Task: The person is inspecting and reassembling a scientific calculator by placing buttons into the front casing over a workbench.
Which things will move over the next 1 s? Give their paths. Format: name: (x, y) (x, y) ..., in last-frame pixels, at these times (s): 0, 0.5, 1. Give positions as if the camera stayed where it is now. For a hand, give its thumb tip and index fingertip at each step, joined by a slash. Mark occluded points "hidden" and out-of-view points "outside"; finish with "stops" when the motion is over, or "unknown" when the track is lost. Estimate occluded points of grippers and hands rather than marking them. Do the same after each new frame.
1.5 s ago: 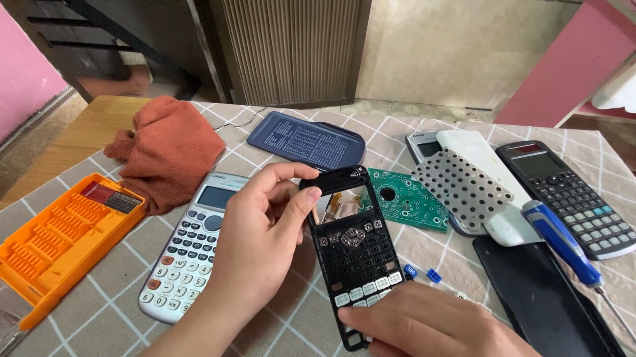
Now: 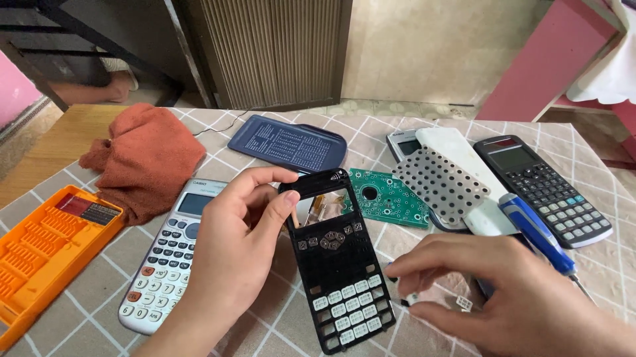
right hand: (411, 308)/(385, 275) (401, 276)/(387, 261) (391, 287)/(380, 272)

